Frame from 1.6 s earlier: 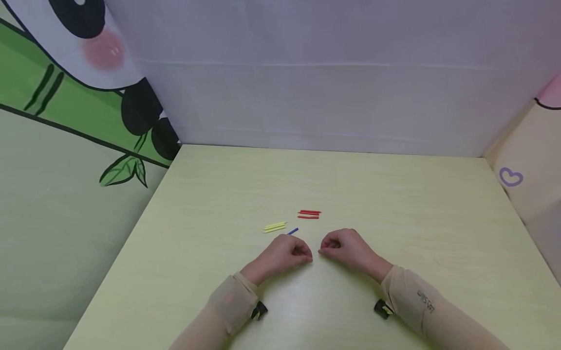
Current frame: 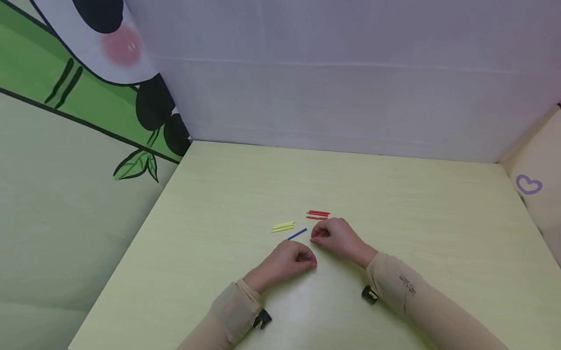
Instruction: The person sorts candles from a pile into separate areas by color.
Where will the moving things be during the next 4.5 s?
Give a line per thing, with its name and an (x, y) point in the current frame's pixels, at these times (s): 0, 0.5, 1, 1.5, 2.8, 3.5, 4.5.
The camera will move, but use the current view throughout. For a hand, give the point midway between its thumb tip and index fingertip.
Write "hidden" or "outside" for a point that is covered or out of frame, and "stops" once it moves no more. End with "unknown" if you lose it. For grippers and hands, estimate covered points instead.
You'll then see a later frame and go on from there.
thin blue candle: (297, 234) (297, 234) (298, 235) (298, 236) (302, 234) (314, 235) (331, 243)
left hand: (307, 265) (306, 265) (306, 265) (306, 266) (308, 262) (309, 255) (312, 249)
right hand: (304, 239) (298, 235) (298, 231) (297, 232) (304, 235) (316, 237) (333, 244)

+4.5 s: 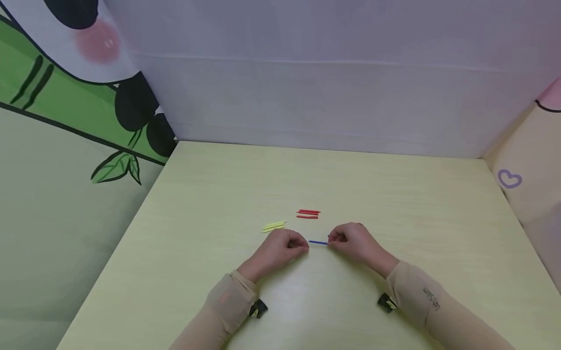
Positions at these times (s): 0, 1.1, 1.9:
thin blue candle: (319, 242) (326, 254) hidden
right hand: (320, 244) (328, 256) unknown

